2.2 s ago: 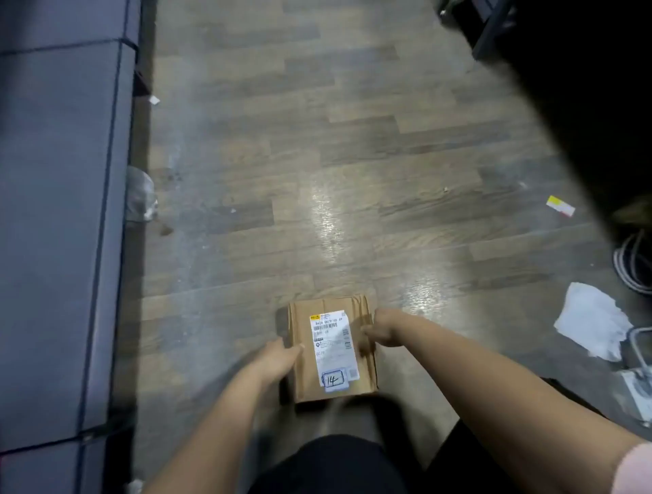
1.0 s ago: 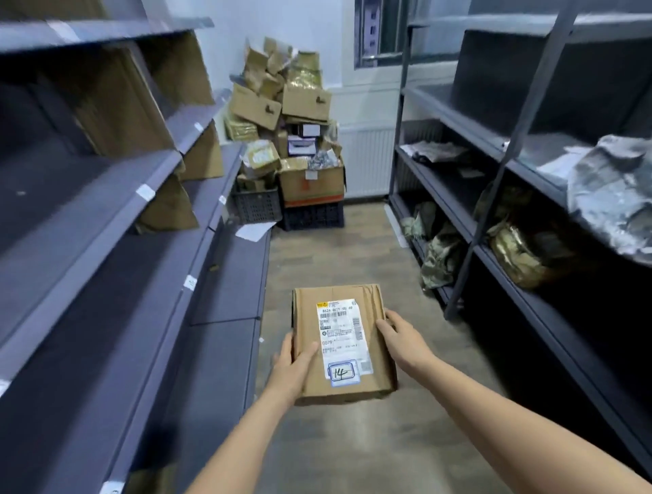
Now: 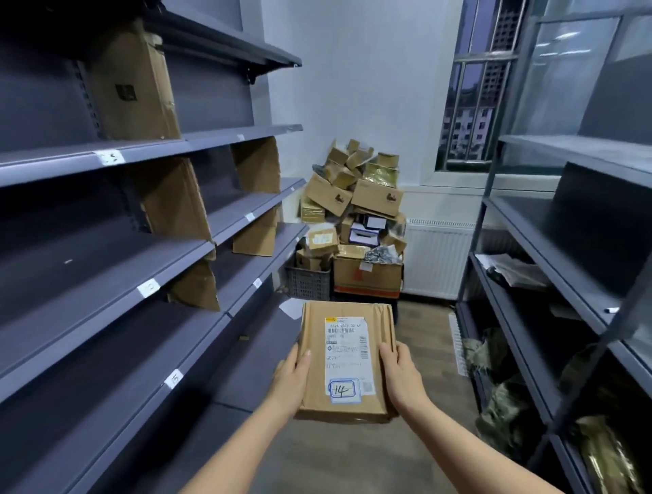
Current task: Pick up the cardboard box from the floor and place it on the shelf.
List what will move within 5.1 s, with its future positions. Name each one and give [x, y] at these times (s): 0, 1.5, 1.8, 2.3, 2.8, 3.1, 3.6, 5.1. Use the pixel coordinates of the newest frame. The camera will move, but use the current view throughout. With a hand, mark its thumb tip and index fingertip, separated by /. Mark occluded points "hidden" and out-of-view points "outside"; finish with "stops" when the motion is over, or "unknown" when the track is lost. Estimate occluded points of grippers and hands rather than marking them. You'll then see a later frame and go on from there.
large flat cardboard box marked 14: [346, 360] [377, 190] [372, 184] [368, 171] [366, 165] [367, 165] [362, 164] [338, 199]
left hand: [310, 347]/[310, 340] [359, 202]/[357, 198] [360, 191]/[355, 193] [363, 178]/[357, 184] [358, 174]/[353, 178] [356, 175]/[352, 179] [349, 176]/[344, 181] [329, 212]/[318, 216]
right hand: [384, 343]/[383, 343] [389, 199]/[389, 204] [385, 192]/[386, 196] [383, 181]/[384, 186] [375, 176]/[375, 179] [372, 173]/[374, 177] [364, 171]/[364, 173] [327, 204]/[324, 207]

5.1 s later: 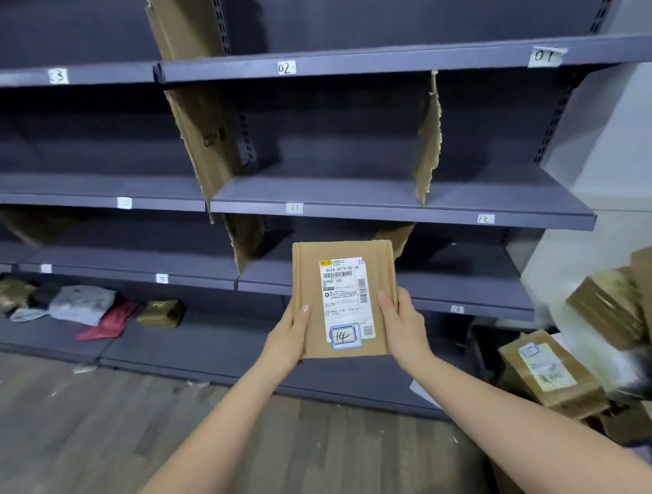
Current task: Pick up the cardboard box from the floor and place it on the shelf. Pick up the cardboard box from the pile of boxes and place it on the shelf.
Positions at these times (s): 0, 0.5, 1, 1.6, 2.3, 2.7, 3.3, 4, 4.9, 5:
large flat cardboard box marked 14: [344, 298] [289, 277] [273, 257] [275, 238] [276, 245] stops
left hand: [307, 300]/[306, 287] [258, 274]/[261, 273] [256, 264]/[253, 271] [265, 249]/[257, 248] [278, 258]/[275, 253] [336, 250]/[344, 242] [533, 239]/[564, 224] outside outside outside
right hand: [381, 291]/[379, 290] [316, 268]/[321, 278] [293, 258]/[295, 258] [285, 239]/[295, 237] [293, 250]/[304, 250] [345, 250]/[354, 244] [542, 280]/[575, 256] outside outside outside

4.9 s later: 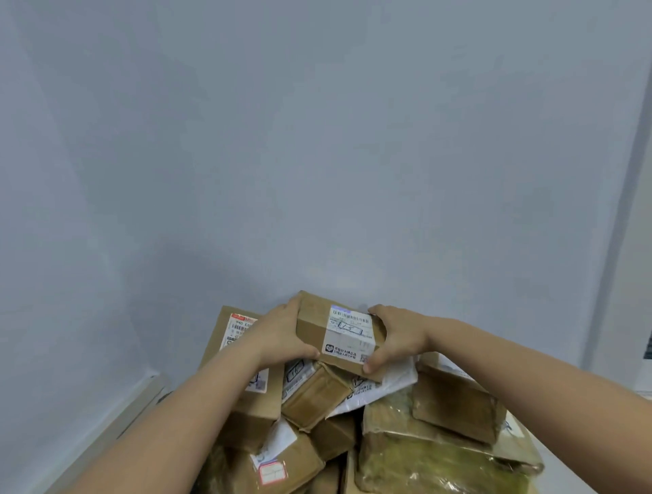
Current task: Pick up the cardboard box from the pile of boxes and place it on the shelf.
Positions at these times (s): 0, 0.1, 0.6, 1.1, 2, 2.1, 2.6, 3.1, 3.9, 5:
taped cardboard box marked 13: [339, 334] [339, 333] [332, 302] [305, 316] hidden hidden hidden hidden hidden hidden
left hand: [321, 357]/[306, 292] [325, 356]/[309, 289] [314, 297]/[272, 258] [247, 307]/[240, 299] unknown
right hand: [363, 368]/[364, 318] [362, 366]/[362, 319] [366, 341]/[363, 260] [340, 352]/[331, 236] unknown

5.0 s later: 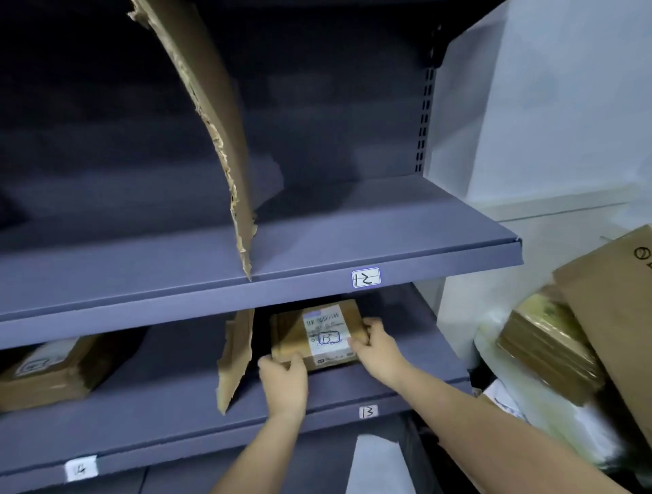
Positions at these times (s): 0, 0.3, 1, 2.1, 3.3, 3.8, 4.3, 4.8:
taped cardboard box marked 13: [318, 335] [300, 320] [289, 307] hidden hidden [301, 313] stops
cardboard box with red-topped label marked 15: outside outside outside outside outside outside [479, 215] outside
left hand: [292, 357]/[280, 363] [287, 334]/[265, 333] [283, 329]/[269, 327] outside outside outside [531, 202]/[379, 203] outside
right hand: [352, 341]/[361, 323] [331, 326]/[336, 315] [324, 315]/[330, 303] outside outside outside [620, 242]/[546, 201] outside

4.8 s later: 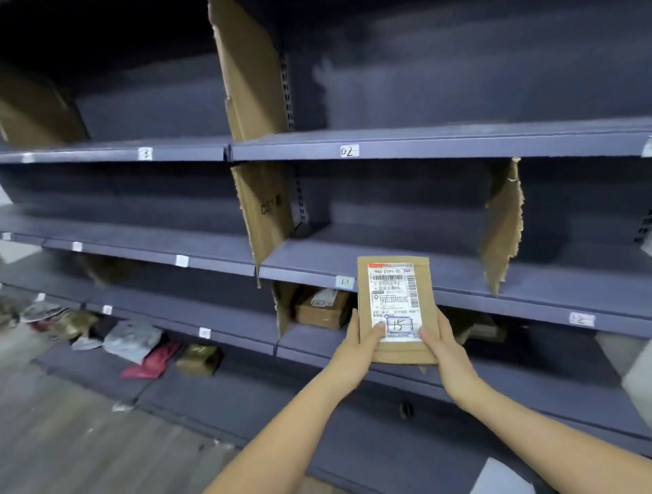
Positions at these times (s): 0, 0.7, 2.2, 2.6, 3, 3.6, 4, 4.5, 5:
cardboard box with red-topped label marked 15: [397, 309] [216, 326] [203, 292] [244, 289] [251, 287] [197, 273] [197, 273] hidden hidden
left hand: [392, 317]/[366, 304] [206, 338]/[200, 329] [208, 302]/[213, 303] [249, 295]/[253, 293] [254, 291]/[260, 286] [209, 296]/[215, 299] [195, 279]/[210, 277] [190, 304]/[225, 294] [375, 438]/[437, 423]
right hand: [413, 324]/[423, 298] [238, 335]/[246, 309] [218, 300]/[231, 300] [266, 292]/[277, 292] [277, 288]/[293, 292] [225, 303]/[240, 302] [197, 283]/[212, 273] [186, 329]/[214, 305] outside

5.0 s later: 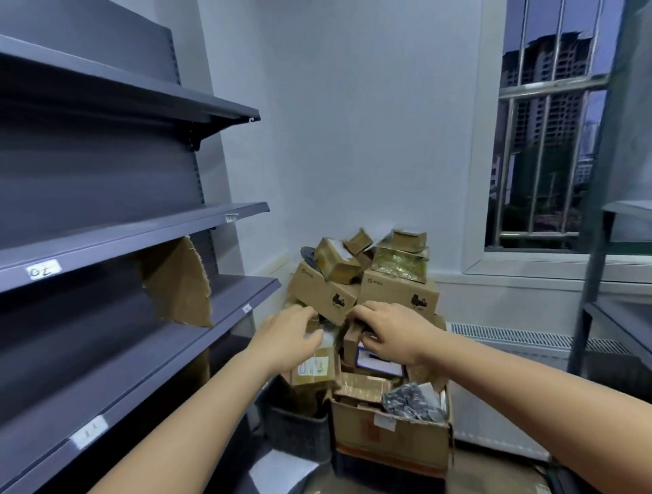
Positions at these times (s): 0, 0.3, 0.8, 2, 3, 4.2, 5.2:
small square cardboard box marked 14: [409, 240] [409, 240] [409, 240] [409, 238] [361, 243] [268, 361] outside
left hand: [323, 327]/[319, 313] [351, 289]/[346, 281] [379, 240]/[376, 236] [405, 228]/[400, 229] [357, 239]/[349, 239] [268, 355]/[267, 364] outside
right hand: [360, 332]/[351, 316] [388, 295]/[378, 282] [402, 249]/[398, 240] [417, 242]/[420, 232] [375, 257]/[368, 223] [304, 357]/[266, 315] [267, 485]/[195, 441]

